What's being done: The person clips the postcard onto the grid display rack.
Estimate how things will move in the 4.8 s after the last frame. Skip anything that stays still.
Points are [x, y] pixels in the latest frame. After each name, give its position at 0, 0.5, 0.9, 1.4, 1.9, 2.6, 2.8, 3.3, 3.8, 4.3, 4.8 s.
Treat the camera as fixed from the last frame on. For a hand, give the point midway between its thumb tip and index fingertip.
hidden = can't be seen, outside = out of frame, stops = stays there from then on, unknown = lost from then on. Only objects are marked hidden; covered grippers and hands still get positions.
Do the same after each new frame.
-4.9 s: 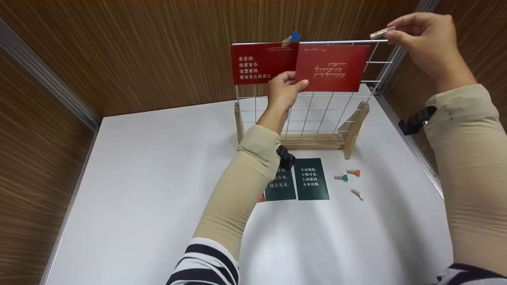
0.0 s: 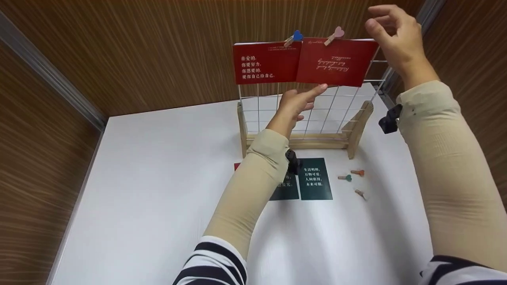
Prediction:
red postcard with large Chinese characters: [238, 167] [238, 167] [238, 167] [238, 167] [238, 167] [238, 167] [238, 167] [238, 167] [238, 167] [236, 181] [235, 181]
left hand: [320, 88] [324, 101] [322, 111] [313, 125] [303, 140] [285, 157] [281, 162] [269, 172] [255, 178] [248, 182] [247, 187]
right hand: [372, 16] [395, 22] [410, 33] [411, 64] [403, 98] [390, 140] [386, 149] [379, 167] [373, 178] [369, 184] [367, 189]

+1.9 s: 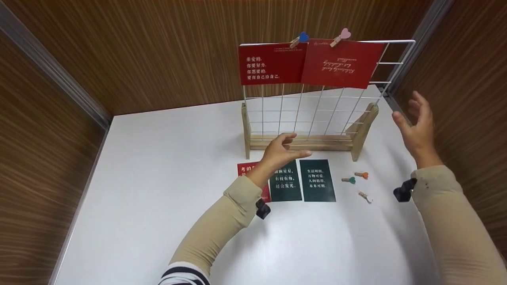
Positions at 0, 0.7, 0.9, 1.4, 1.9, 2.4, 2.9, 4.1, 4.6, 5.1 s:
red postcard with large Chinese characters: [253, 179] [253, 179] [253, 179] [253, 179] [253, 179] [249, 183] [247, 183] [237, 188] [236, 191] [235, 193]
left hand: [307, 141] [288, 158] [284, 163] [272, 174] [258, 179] [250, 184] [249, 188] [243, 192] stops
right hand: [408, 101] [394, 142] [390, 151] [382, 169] [376, 180] [373, 186] [371, 191] [371, 195] stops

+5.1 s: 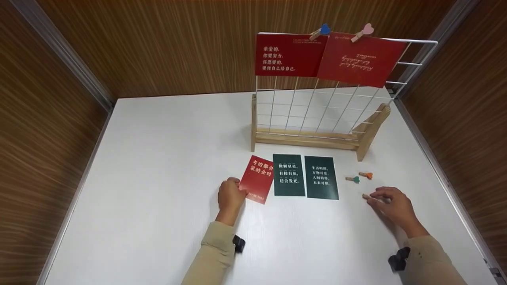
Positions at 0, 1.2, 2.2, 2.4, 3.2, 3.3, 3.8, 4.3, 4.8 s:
red postcard with large Chinese characters: [257, 179] [250, 178] [262, 161] [266, 154] [269, 127] [269, 126] [271, 118] [271, 114] [271, 114]
white heart clothespin: [368, 197] [374, 189] [373, 173] [369, 165] [347, 141] [344, 137] [321, 117] [305, 104] [292, 93]
left hand: [247, 185] [241, 183] [253, 172] [257, 166] [261, 142] [262, 140] [264, 133] [264, 129] [263, 128]
right hand: [373, 196] [378, 188] [379, 171] [375, 162] [354, 138] [351, 135] [329, 114] [314, 101] [300, 90]

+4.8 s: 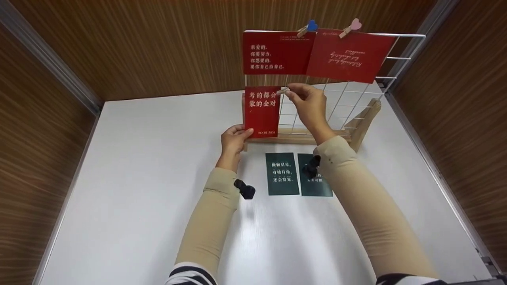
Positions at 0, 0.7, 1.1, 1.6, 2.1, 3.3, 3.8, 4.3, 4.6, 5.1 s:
white heart clothespin: [282, 91] [273, 88] [272, 88] stops
left hand: [255, 127] [255, 127] [255, 126] [254, 125] [255, 124] [254, 124] [253, 123] [254, 125] [258, 132] [265, 147]
right hand: [291, 88] [281, 84] [279, 83] [277, 83] [275, 81] [273, 83] [278, 82] [282, 87] [287, 95] [301, 113]

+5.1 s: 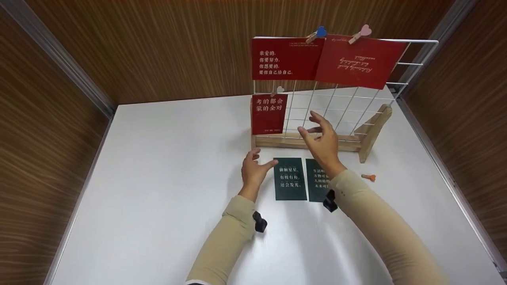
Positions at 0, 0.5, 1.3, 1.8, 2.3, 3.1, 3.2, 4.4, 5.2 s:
green postcard with three text lines: [290, 179] [290, 179] [290, 179] [288, 179] [282, 180] [283, 180] [284, 180] [280, 181] [279, 174]
left hand: [272, 153] [281, 168] [284, 180] [282, 181] [276, 182] [273, 184] [274, 184] [270, 184] [271, 180]
right hand: [309, 119] [328, 133] [355, 150] [376, 161] [376, 169] [375, 175] [374, 175] [373, 171] [371, 170]

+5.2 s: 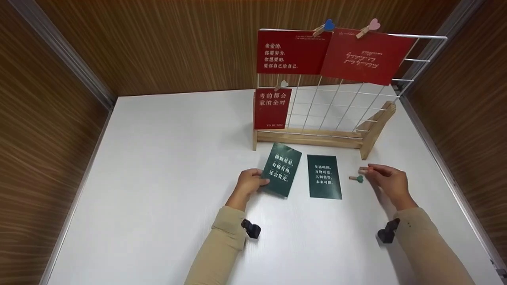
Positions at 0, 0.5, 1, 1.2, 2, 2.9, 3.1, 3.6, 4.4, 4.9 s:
green postcard with three text lines: [280, 169] [289, 163] [297, 152] [299, 147] [305, 132] [310, 118] [309, 116] [308, 114] stops
orange heart clothespin: [366, 169] [365, 160] [363, 153] [362, 148] [354, 123] [339, 100] [335, 96] [330, 90] [325, 88] [326, 87]
left hand: [272, 176] [280, 172] [287, 163] [289, 158] [296, 144] [299, 131] [299, 130] [299, 128] [298, 126] [296, 125]
right hand: [373, 167] [371, 160] [369, 152] [369, 147] [362, 123] [346, 98] [343, 95] [339, 87] [334, 84] [335, 83]

